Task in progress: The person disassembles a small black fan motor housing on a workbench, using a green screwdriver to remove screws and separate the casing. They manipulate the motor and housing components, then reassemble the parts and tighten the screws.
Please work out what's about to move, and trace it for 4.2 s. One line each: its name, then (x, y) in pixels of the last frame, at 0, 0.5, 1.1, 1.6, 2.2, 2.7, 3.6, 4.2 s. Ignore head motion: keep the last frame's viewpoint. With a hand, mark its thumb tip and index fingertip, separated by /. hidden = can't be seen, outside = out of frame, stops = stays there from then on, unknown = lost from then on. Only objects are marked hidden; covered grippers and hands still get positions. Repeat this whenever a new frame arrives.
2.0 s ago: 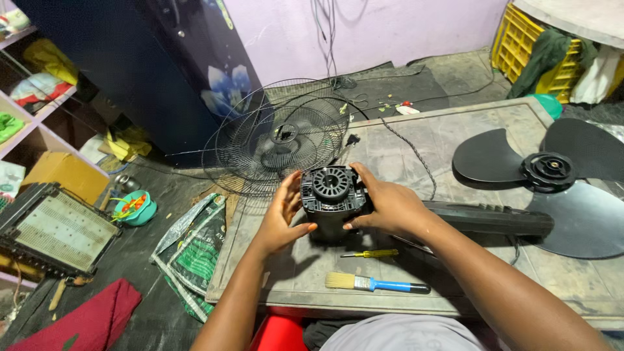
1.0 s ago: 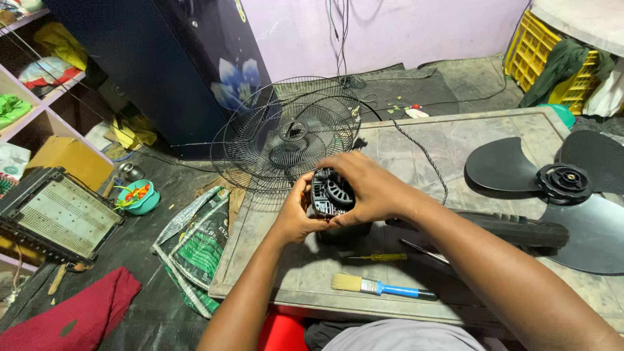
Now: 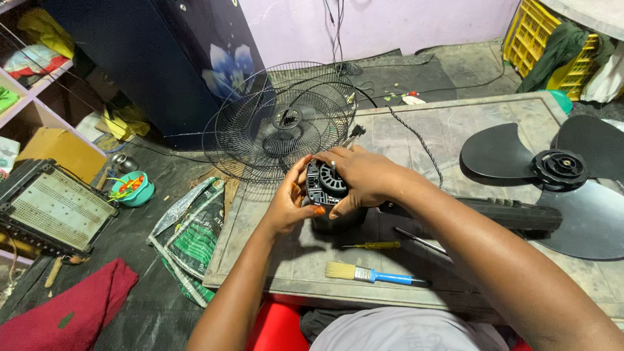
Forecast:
black fan motor housing with stand arm: (333, 192) (336, 191) (334, 189) (338, 216) (341, 245) (342, 239) stops
left hand: (322, 213)/(311, 155) (308, 195)/(313, 155) (315, 187)/(319, 163) (318, 232)/(320, 191) (321, 280)/(328, 251) (340, 277)/(331, 253) (349, 266)/(343, 245) (353, 282)/(354, 232)
right hand: (336, 223)/(318, 153) (340, 218)/(322, 152) (335, 219)/(320, 151) (342, 262)/(346, 171) (357, 294)/(363, 254) (368, 280)/(368, 256) (370, 266)/(364, 240) (369, 263)/(374, 230)

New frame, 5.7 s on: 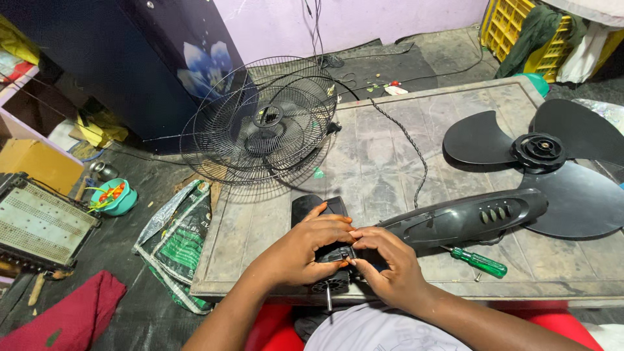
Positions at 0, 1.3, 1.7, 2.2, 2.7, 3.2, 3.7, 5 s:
black fan motor housing with stand arm: (325, 242) (320, 241) (321, 240) (329, 232) (341, 199) (346, 193) stops
left hand: (343, 267)/(354, 239) (303, 278)/(308, 230) (307, 273)/(303, 235) (305, 260)/(305, 238) (322, 225)/(320, 199) (328, 215)/(333, 182) (326, 213)/(329, 184) (328, 210)/(330, 152)
right hand: (355, 262)/(358, 247) (355, 265)/(344, 242) (354, 261)/(346, 241) (354, 261)/(348, 240) (368, 217)/(359, 195) (356, 210)/(350, 172) (357, 207)/(353, 174) (345, 208)/(330, 150)

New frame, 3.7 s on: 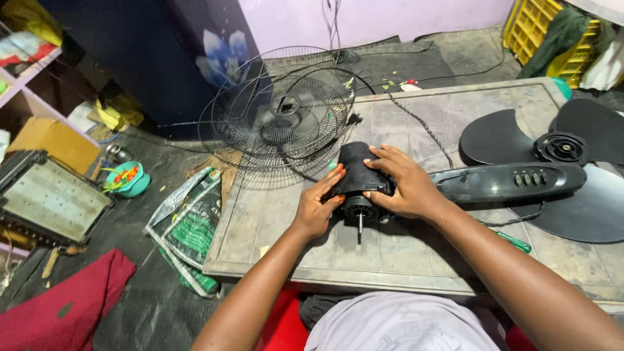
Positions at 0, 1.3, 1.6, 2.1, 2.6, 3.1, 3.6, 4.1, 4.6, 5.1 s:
black fan motor housing with stand arm: (362, 180) (360, 179) (357, 180) (363, 175) (366, 183) (365, 186) (367, 180) (389, 215) (377, 214) (375, 209)
left hand: (339, 200)/(343, 173) (341, 198)/(345, 142) (344, 198)/(342, 143) (342, 200)/(349, 145) (345, 209)/(354, 148) (353, 214)/(329, 126) (357, 229)/(351, 151) (372, 213)/(383, 222) (361, 227)/(367, 228) (368, 241)/(384, 245)
right hand: (371, 196)/(368, 163) (358, 196)/(346, 139) (356, 191)/(344, 141) (379, 208)/(358, 155) (408, 210)/(406, 181) (411, 196)/(404, 176) (421, 167)/(419, 148) (433, 149)/(426, 142) (424, 162)/(434, 158) (423, 166)/(445, 174)

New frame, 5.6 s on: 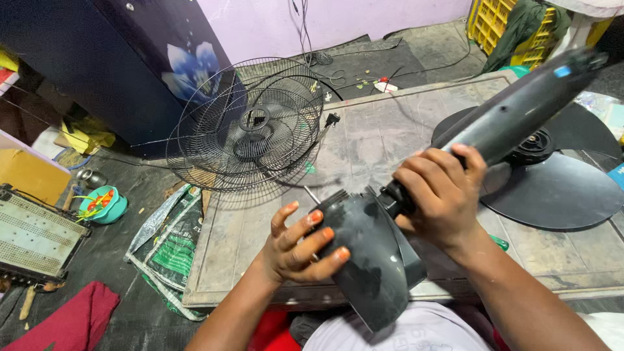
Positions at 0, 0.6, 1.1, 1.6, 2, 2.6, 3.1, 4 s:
black fan motor housing with stand arm: (367, 253) (335, 193) (330, 210) (329, 200) (328, 196) (330, 202) (316, 190) (320, 190)
black three-blade fan propeller: (528, 145) (528, 145) (528, 145) (521, 137) (524, 132) (524, 132) (519, 132) (528, 137)
left hand: (344, 246)/(350, 254) (319, 213)/(309, 186) (305, 193)/(328, 214) (311, 192)/(310, 202) (318, 228)/(297, 194) (312, 235)/(302, 195) (325, 218)/(288, 174) (331, 215)/(291, 176)
right hand: (385, 204)/(400, 175) (392, 224)/(393, 186) (385, 230)/(378, 207) (373, 201)/(358, 179) (383, 204)/(365, 172) (370, 196)/(359, 181) (356, 194)/(346, 175) (357, 265)/(361, 262)

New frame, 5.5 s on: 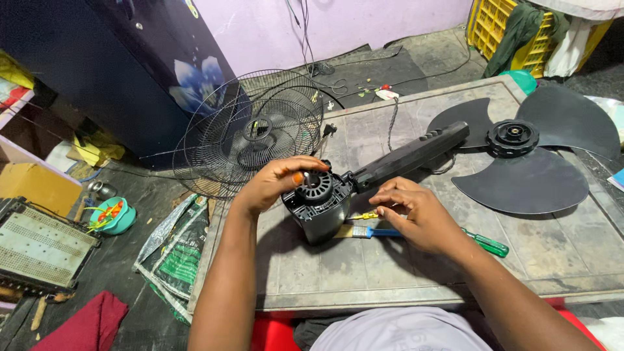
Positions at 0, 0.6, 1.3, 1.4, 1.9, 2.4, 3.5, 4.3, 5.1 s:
black fan motor housing with stand arm: (319, 202) (320, 205) (327, 223) (329, 230) (328, 239) (325, 238) (324, 234) (361, 243) (394, 241)
small silver screw: (374, 210) (370, 211) (366, 214) (365, 217) (338, 223) (349, 216) hidden hidden hidden
left hand: (305, 179)/(322, 170) (310, 185)/(321, 178) (332, 205)/(334, 190) (336, 221)/(333, 197) (335, 237)/(332, 185) (327, 238)/(329, 197) (316, 222)/(315, 218) (359, 259)/(352, 244) (430, 247)/(412, 236)
right hand: (384, 211)/(373, 202) (381, 215)/(374, 209) (377, 218)/(373, 209) (375, 221)/(369, 210) (356, 237)/(341, 222) (372, 230)/(360, 215) (383, 197)/(369, 198) (351, 170)/(344, 155) (350, 196)/(318, 175)

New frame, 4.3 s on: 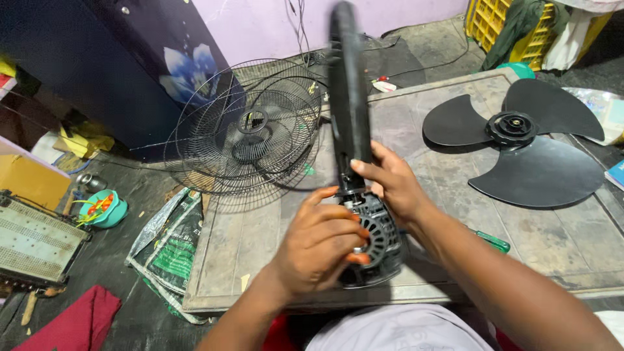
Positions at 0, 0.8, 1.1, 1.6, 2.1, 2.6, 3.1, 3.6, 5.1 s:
black fan motor housing with stand arm: (369, 242) (403, 240) (398, 236) (391, 256) (398, 245) (387, 244) (364, 231) (357, 224) (361, 224)
left hand: (368, 260)/(361, 245) (444, 248)/(424, 236) (390, 243)/(358, 206) (345, 180)/(322, 167) (350, 175)/(323, 165) (346, 155)/(310, 151) (331, 143)/(297, 146) (320, 145)/(315, 151) (326, 165)/(310, 154)
right hand: (357, 165)/(348, 149) (355, 192)/(321, 170) (354, 192)/(326, 177) (345, 203)/(320, 173) (428, 309)/(412, 211) (383, 293)/(405, 215) (360, 275)/(383, 198) (356, 271)/(378, 192) (355, 267)/(377, 196)

